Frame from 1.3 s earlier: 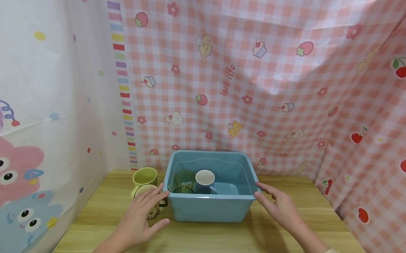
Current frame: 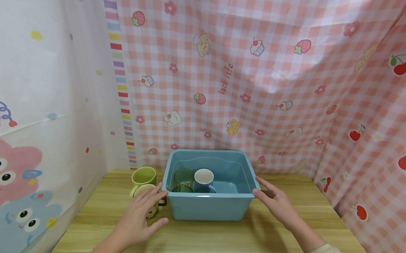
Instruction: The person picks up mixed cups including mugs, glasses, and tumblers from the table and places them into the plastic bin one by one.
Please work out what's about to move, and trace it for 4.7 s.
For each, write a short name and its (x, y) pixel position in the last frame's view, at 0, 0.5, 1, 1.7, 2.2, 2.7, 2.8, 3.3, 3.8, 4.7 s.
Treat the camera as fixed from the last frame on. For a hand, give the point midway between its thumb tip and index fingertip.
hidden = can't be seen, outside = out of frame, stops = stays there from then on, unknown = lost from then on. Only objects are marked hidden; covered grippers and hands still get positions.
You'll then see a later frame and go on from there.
left hand: (169, 201) (158, 201) (145, 197) (141, 201) (162, 208) (169, 204) (169, 203) (167, 202) (162, 207) (144, 211)

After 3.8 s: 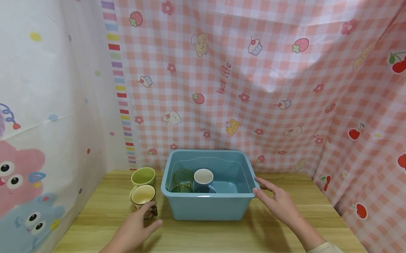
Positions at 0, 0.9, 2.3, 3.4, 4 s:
left hand: (161, 208) (143, 212) (129, 202) (137, 205) (136, 202)

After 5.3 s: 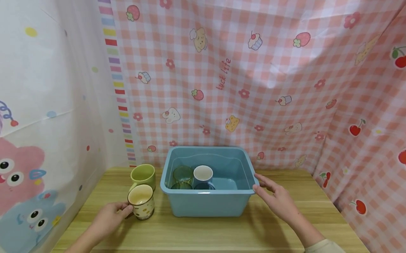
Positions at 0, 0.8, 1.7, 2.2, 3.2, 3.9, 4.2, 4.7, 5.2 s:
cream patterned mug with brown rim: (142, 202) (142, 203) (145, 207) (155, 213) (156, 212) (149, 215) (143, 205) (138, 172) (168, 151)
left hand: (136, 205) (135, 204) (136, 208) (143, 217) (146, 210) (140, 207) (130, 200) (124, 168) (156, 148)

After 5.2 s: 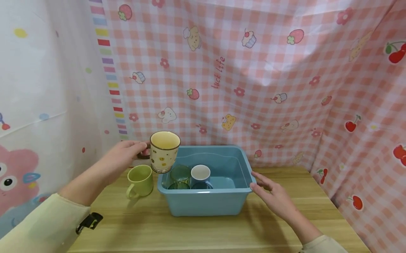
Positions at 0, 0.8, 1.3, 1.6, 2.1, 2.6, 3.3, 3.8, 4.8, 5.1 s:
cream patterned mug with brown rim: (164, 151) (207, 148) (228, 159) (230, 164) (230, 172) (235, 179) (234, 183) (233, 185) stops
left hand: (151, 149) (196, 144) (213, 157) (215, 162) (216, 168) (219, 177) (217, 183) (217, 185) (219, 186) (219, 182)

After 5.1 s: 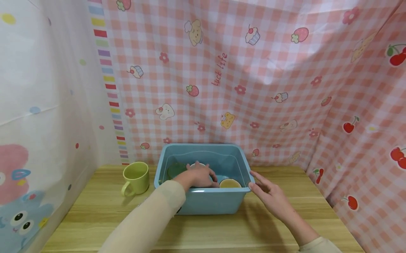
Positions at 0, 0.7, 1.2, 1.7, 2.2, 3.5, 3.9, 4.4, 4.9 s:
left hand: (217, 181) (209, 173) (199, 165) (188, 159) (172, 153) (151, 154) (150, 155) (146, 157) (144, 159)

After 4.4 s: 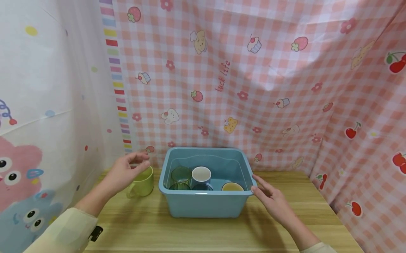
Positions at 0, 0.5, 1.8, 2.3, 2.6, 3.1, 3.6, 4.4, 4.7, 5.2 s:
left hand: (152, 159) (150, 160) (135, 169) (127, 173) (122, 175) (126, 183) (132, 184) (135, 185) (134, 185) (131, 182)

